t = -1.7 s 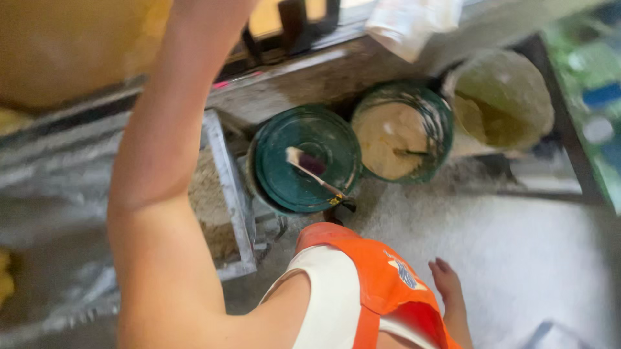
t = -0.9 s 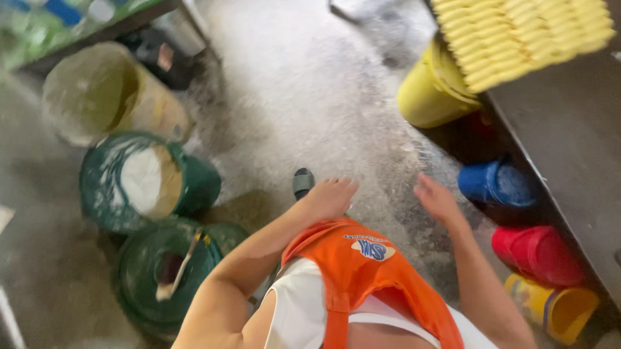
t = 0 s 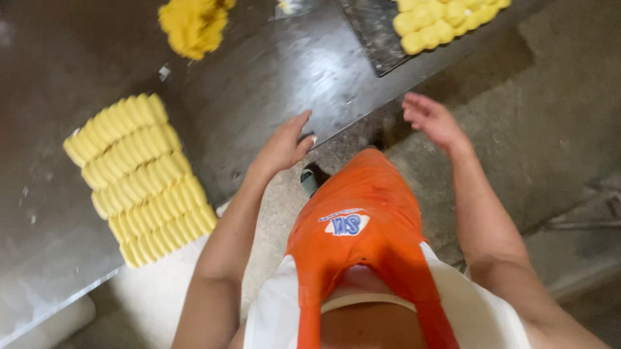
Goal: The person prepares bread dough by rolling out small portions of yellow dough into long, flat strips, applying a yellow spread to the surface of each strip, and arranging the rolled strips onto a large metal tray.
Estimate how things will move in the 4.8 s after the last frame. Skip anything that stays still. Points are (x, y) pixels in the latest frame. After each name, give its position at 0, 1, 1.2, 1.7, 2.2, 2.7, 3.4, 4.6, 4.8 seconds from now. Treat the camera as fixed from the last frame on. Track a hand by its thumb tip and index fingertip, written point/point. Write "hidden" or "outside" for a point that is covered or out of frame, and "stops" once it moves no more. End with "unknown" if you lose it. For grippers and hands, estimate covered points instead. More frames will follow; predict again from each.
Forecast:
yellow dough piece: hidden (260, 97) (245, 124) (214, 115) (231, 90) (219, 100) (193, 123) stops
yellow dough piece: hidden hidden hidden hidden hidden hidden hidden (246, 122) (234, 158)
left hand: (312, 140)/(309, 113) (268, 77)/(264, 63) (237, 111)/(226, 105) (184, 121)/(185, 116) (193, 102)/(190, 100) (166, 122)/(161, 119) (165, 115)/(151, 102) (238, 106)/(232, 101) (210, 156)/(206, 151)
right hand: (409, 113)/(407, 96) (344, 42)/(345, 6) (260, 51)/(249, 10) (226, 75)/(219, 38) (211, 135)/(205, 96) (195, 142)/(185, 97) (246, 115)/(252, 84) (280, 62)/(279, 27) (236, 65)/(234, 33)

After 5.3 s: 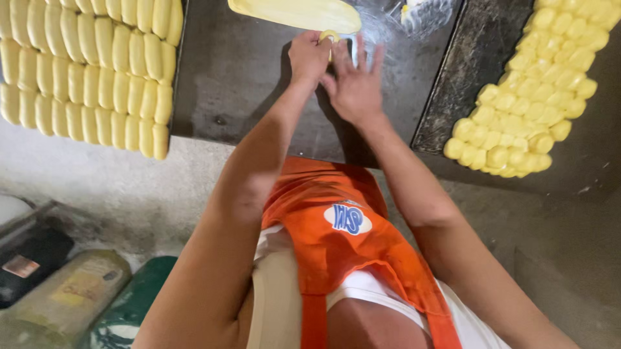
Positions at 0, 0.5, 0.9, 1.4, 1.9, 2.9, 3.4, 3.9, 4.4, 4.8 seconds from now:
yellow dough piece: (329, 41) (331, 56) (341, 52) (299, 44) (293, 42) stops
yellow dough piece: hidden hidden hidden hidden hidden (368, 99) (289, 72) (289, 78) (332, 68) (317, 72)
left hand: (329, 42)/(327, 40) (316, 45)/(317, 36) (311, 44)/(310, 33) (238, 30)/(235, 18) (464, 141)/(487, 122) (327, 95)/(318, 83) (296, 66)/(292, 62) (298, 70)/(296, 62) (343, 66)/(345, 58) (317, 75)/(311, 61)
right hand: (322, 78)/(338, 43) (316, 92)/(345, 49) (304, 87)/(343, 38) (323, 88)/(345, 40) (549, 152)/(585, 146) (420, 28)/outside (295, 95)/(313, 63) (294, 118)/(319, 77) (377, 85)/(406, 57) (364, 53)/(393, 28)

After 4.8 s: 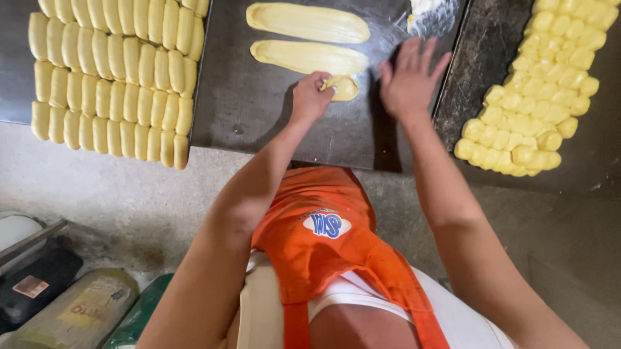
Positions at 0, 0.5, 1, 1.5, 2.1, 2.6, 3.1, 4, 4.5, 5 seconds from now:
yellow dough piece: (340, 88) (350, 77) (341, 77) (325, 78) (258, 59) stops
yellow dough piece: hidden hidden hidden hidden hidden hidden (481, 149) (282, 134) (268, 94) (258, 81)
left hand: (335, 88)/(328, 74) (328, 77)/(326, 64) (316, 76)/(316, 67) (285, 71)/(276, 62) (430, 159)/(426, 129) (493, 168)/(503, 163) (439, 148)/(447, 130) (276, 140)/(268, 126) (266, 96)/(267, 89) (259, 80)/(259, 72)
right hand: (383, 67)/(411, 43) (316, 122)/(341, 81) (338, 120)/(355, 77) (315, 119)/(333, 73) (478, 152)/(503, 133) (560, 160)/(590, 147) (508, 90)/(527, 65) (382, 22)/outside (277, 121)/(290, 84) (259, 127)/(273, 87)

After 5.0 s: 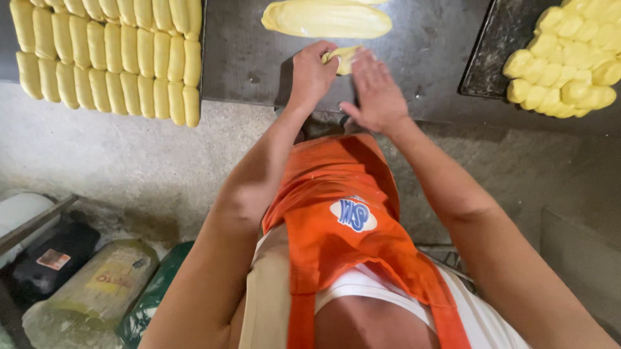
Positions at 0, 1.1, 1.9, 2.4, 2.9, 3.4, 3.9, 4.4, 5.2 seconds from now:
yellow dough piece: (343, 60) (293, 84) stops
yellow dough piece: hidden hidden (506, 105) (332, 115) (333, 87) (333, 82) (326, 80) (320, 82) (293, 110)
left hand: (335, 59)/(334, 49) (363, 75)/(367, 66) (478, 106)/(480, 94) (329, 116)/(321, 104) (329, 81)/(325, 76) (323, 73)/(321, 62) (285, 66)/(274, 59) (279, 71)/(271, 69) (253, 104)/(243, 98)
right hand: (336, 112)/(350, 65) (422, 119)/(445, 82) (595, 100)/(613, 80) outside (331, 122)/(343, 86) (325, 116)/(354, 73) (297, 122)/(310, 70) (356, 118)/(373, 79) outside

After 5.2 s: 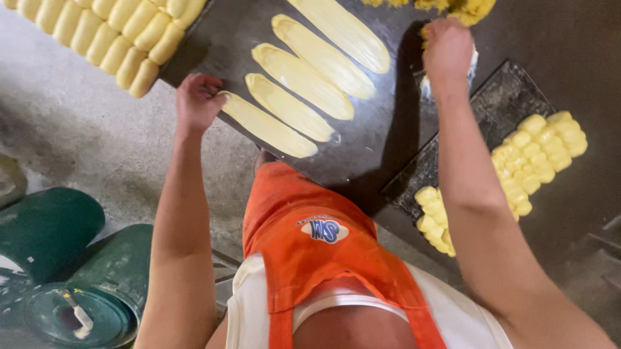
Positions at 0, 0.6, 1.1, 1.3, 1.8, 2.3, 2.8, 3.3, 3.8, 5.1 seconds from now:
left hand: (223, 98)/(216, 87) (223, 98)/(220, 86) outside outside (303, 1)/outside (234, 64)/(232, 57) (295, 34)/outside (309, 48)/(309, 8) (267, 82)/(250, 45) (222, 135)/(200, 112)
right hand: (435, 30)/(430, 28) (314, 45)/(323, 9) (361, 78)/(380, 41) (417, 62)/(452, 34) (355, 35)/(366, 1) (320, 10)/outside (325, 22)/(314, 6) (375, 51)/(378, 32) (409, 20)/(405, 18) (387, 84)/(405, 52)

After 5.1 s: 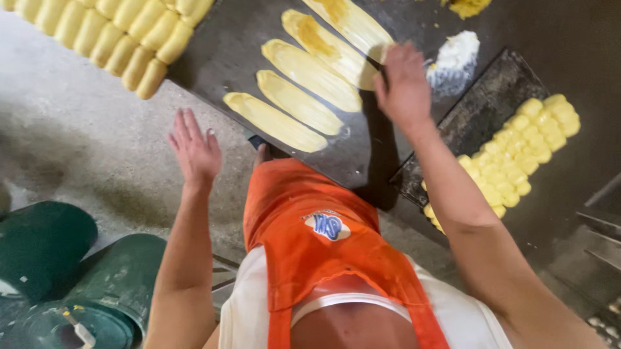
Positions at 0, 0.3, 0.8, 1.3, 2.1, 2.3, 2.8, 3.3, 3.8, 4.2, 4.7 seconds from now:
left hand: (212, 133)/(188, 111) (220, 146)/(199, 127) (223, 162)/(202, 144) (220, 156)/(199, 140) (232, 130)/(206, 105) (268, 111)/(262, 77) (254, 116)/(238, 83) (236, 120)/(213, 93) (236, 122)/(214, 95) (225, 132)/(206, 106) (269, 142)/(262, 110)
right hand: (378, 79)/(395, 47) (458, 27)/outside (288, 97)/(294, 59) (329, 126)/(337, 90) (362, 76)/(359, 68) (279, 118)/(279, 93) (306, 153)/(307, 121) (347, 138)/(358, 107) (431, 18)/outside (247, 146)/(245, 118) (297, 157)/(294, 123)

